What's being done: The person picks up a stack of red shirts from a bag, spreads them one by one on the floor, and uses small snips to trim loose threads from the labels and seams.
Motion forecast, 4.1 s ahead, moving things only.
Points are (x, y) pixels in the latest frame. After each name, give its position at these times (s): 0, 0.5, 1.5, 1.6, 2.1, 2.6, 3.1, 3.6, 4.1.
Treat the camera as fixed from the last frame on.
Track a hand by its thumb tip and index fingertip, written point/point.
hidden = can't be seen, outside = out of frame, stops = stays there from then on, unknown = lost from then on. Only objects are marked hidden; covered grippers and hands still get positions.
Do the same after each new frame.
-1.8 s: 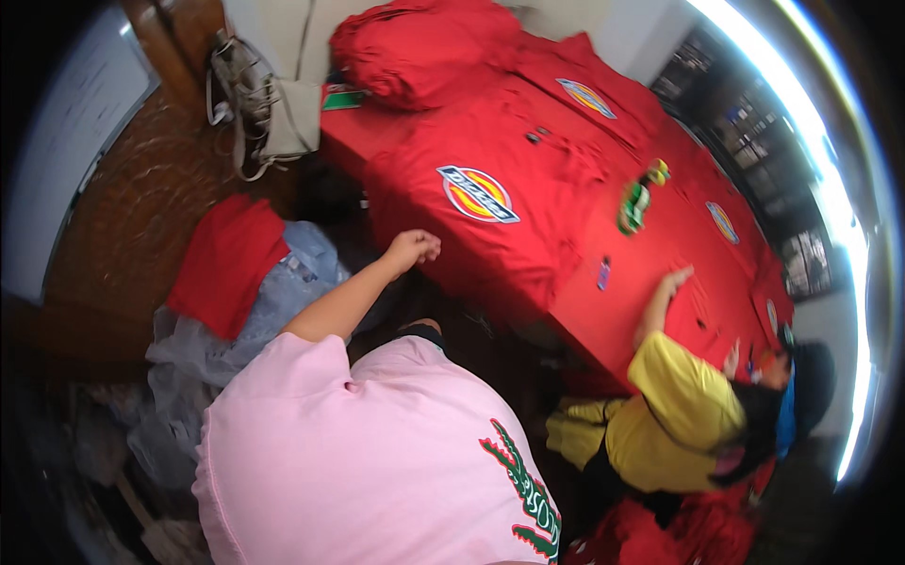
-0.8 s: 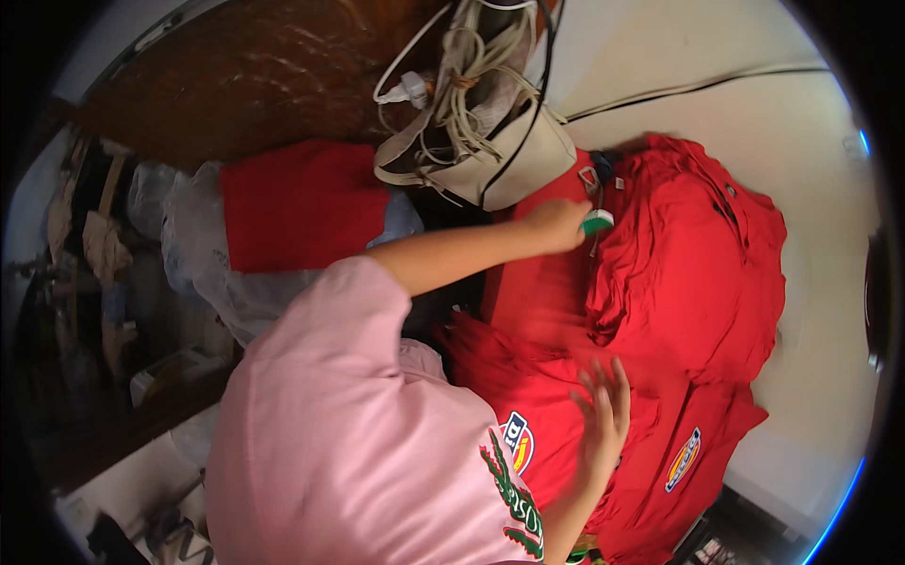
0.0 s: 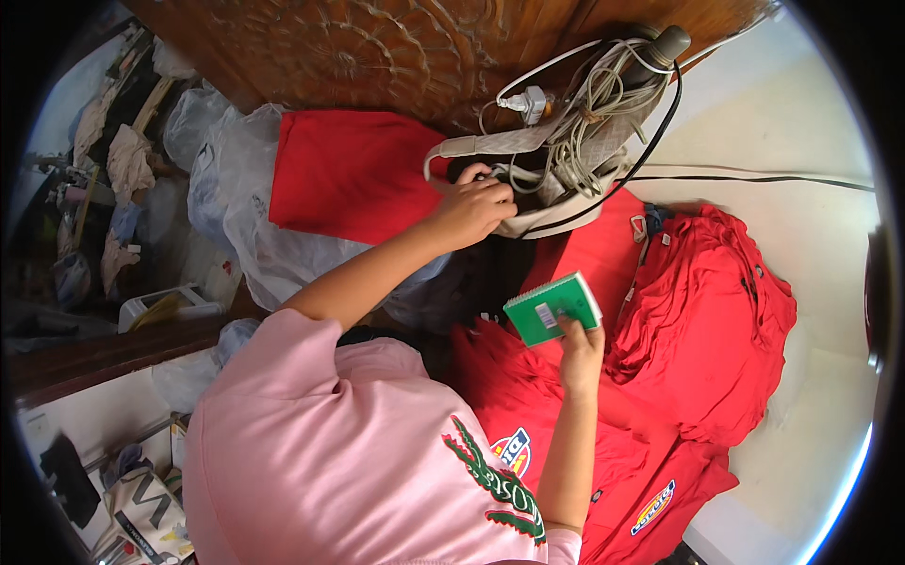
green spiral notebook: (552, 309) (463, 224) (549, 228) (549, 228) hidden hidden hidden hidden hidden
cream shoulder bag: (552, 205) (409, 279) (547, 229) (547, 229) hidden hidden hidden hidden hidden
large stack of red shirts: (700, 325) (700, 325) (700, 325) (700, 325) (695, 333) (659, 311) (655, 280) (683, 275) (683, 275)
left hand: (500, 213)/(504, 215) (401, 258)/(402, 264) (577, 290)/(575, 284) (607, 273)/(603, 277) (664, 239)/(665, 252) (594, 206)/(596, 211) (562, 186)/(567, 188) (538, 393)/(519, 398) (694, 436)/(704, 409)
right hand: (568, 318)/(570, 296) (472, 231)/(469, 210) (664, 434)/(662, 427) (665, 430)/(658, 423) (702, 406)/(689, 392) (657, 386)/(640, 369) (655, 345)/(636, 351) (583, 520)/(586, 513) outside

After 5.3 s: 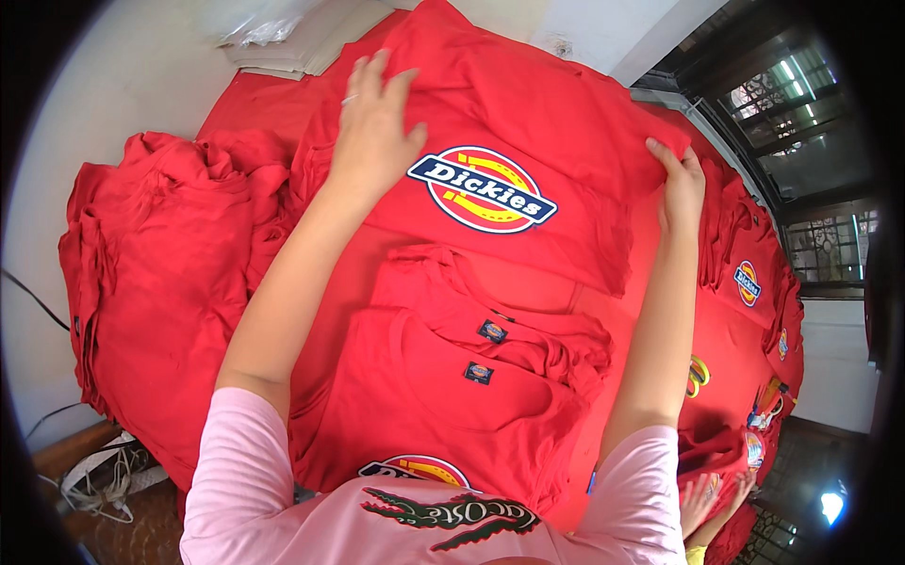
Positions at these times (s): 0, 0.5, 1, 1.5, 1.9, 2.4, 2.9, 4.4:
red Dickies tank top: (502, 134) (517, 146) (645, 75) (524, 249) (590, 25) (460, 165) (429, 128) (407, 155)
left hand: (400, 126)/(394, 69) (399, 88)/(417, 84) (406, 86)/(431, 43) (352, 46)/(330, 47) outside (357, 144)/(323, 125) (349, 95)/(320, 93) unknown
right hand: (647, 150)/(654, 138) (646, 276)/(657, 269) unknown

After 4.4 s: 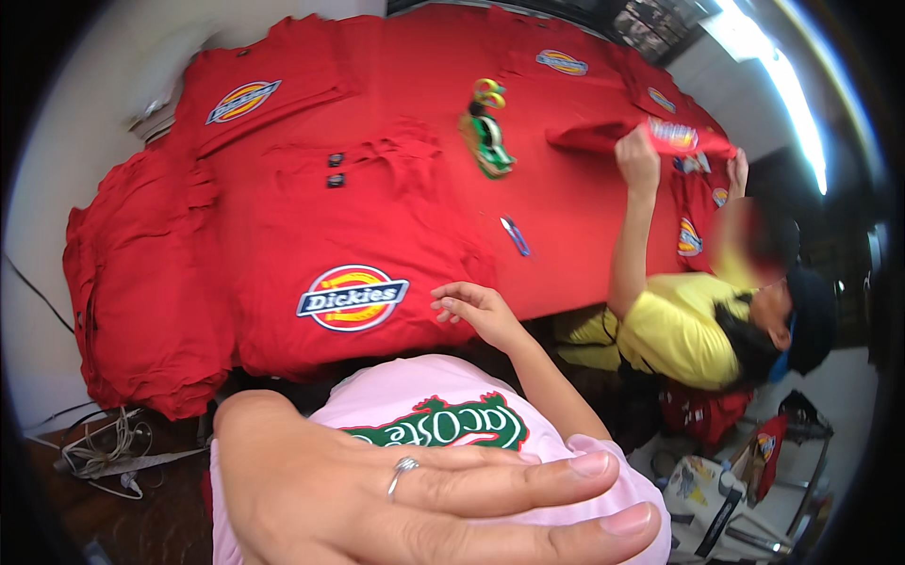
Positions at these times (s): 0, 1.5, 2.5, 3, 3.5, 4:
blue thread snips: (515, 236) (515, 236) (515, 236) (522, 236) (516, 270) (510, 297)
left hand: outside (354, 327)/(353, 314) (277, 305)/(281, 311) (255, 342)/(257, 342) (255, 323)/(247, 323) (253, 336)/(243, 341)
right hand: (445, 301)/(434, 294) (530, 311)/(519, 293) (536, 223)/(539, 209) (524, 245)/(530, 236) (504, 273)/(502, 267) (491, 304)/(510, 309)

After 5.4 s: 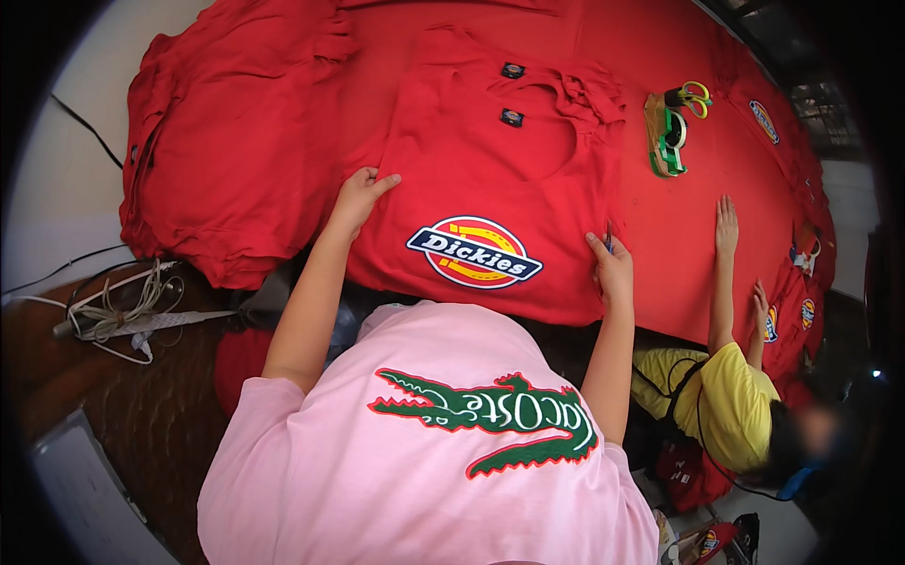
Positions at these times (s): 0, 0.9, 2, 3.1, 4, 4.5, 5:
red Dickies tank top: (475, 247) (553, 84) (499, 110) (505, 104) (541, 109) (655, 341) (589, 208)
blue thread snips: (609, 242) hidden (647, 318) hidden (651, 268) stops
left hand: (396, 176)/(392, 174) outside (377, 186)/(369, 176) (358, 76)/(355, 75) (328, 62)/(332, 41) (306, 281)/(315, 240) (195, 232)/(176, 212)
right hand: (590, 236)/(593, 240) (752, 56)/(737, 45) (640, 311)/(646, 314) (616, 131)/(615, 125) (728, 195)/(711, 189) (842, 432)/(829, 388) (733, 350)/(741, 343)

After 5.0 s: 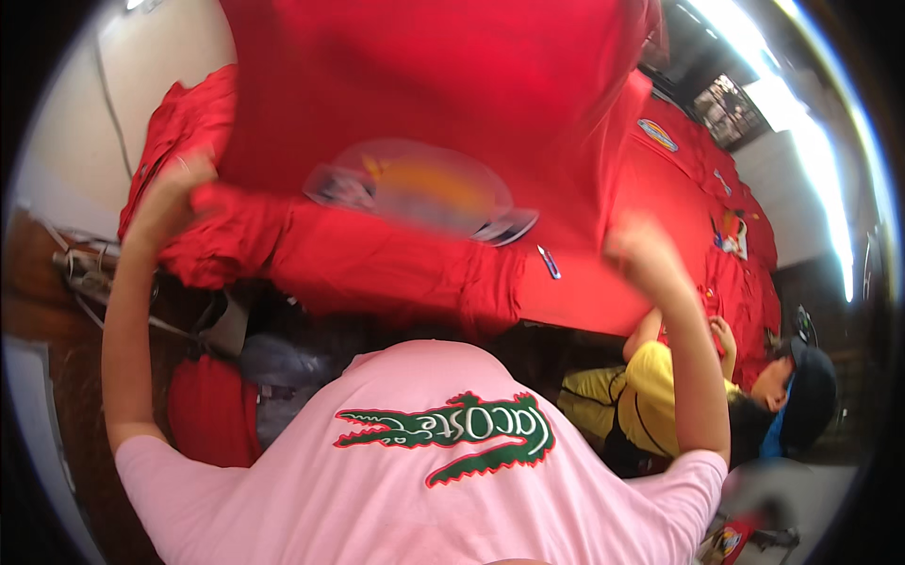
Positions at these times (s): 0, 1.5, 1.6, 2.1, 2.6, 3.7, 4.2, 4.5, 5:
red Dickies tank top: (424, 162) (406, 136) (408, 89) (403, 227) (401, 237) (396, 225) (403, 226) (402, 222) (400, 239)
left hand: (186, 211)/(178, 192) (223, 76)/(232, 60) (212, 55)/(223, 38) (278, 251)/(281, 237) (284, 256)/(276, 238) (420, 144)/(427, 154) (452, 155)/(455, 153) (450, 149)/(454, 149) (445, 134)/(445, 136)
right hand: (630, 277)/(634, 268) (639, 90)/(634, 74) (655, 79)/(651, 62) (520, 264)/(520, 258) (522, 245)/(524, 238) (474, 149)/(463, 143) (466, 185)/(465, 176) (465, 177)/(463, 169) (495, 152)/(494, 155)

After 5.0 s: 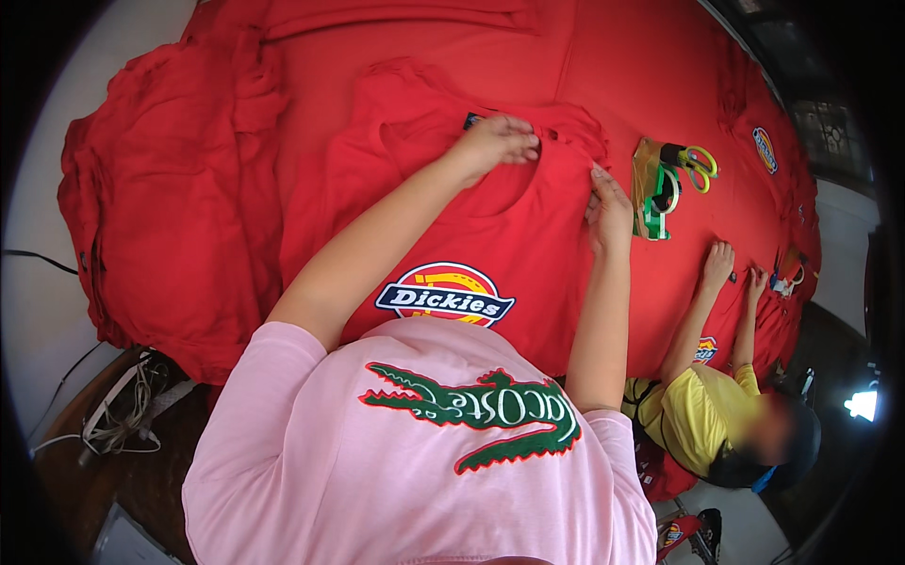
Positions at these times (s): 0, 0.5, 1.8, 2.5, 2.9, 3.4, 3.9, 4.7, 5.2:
red Dickies tank top: (447, 285) (450, 279) (441, 281) (438, 329) (475, 338) (441, 337) (443, 362) (416, 491) (454, 274)
left hand: (530, 136)/(526, 125) (357, 142)/(339, 139) (331, 86)/(375, 91) (145, 160)/(274, 99) (434, 465)/(464, 401) (529, 519)/(546, 419) (531, 527)/(555, 437) (154, 503)/(138, 474) (324, 121)/(324, 122)
right hand: (597, 174)/(591, 166) (576, 276)/(575, 271) (589, 165)/(543, 160) (719, 236)/(695, 275) (599, 440)/(637, 348) (507, 493)/(499, 407) (517, 526)/(550, 413) (714, 473)/(722, 458) (635, 202)/(620, 187)

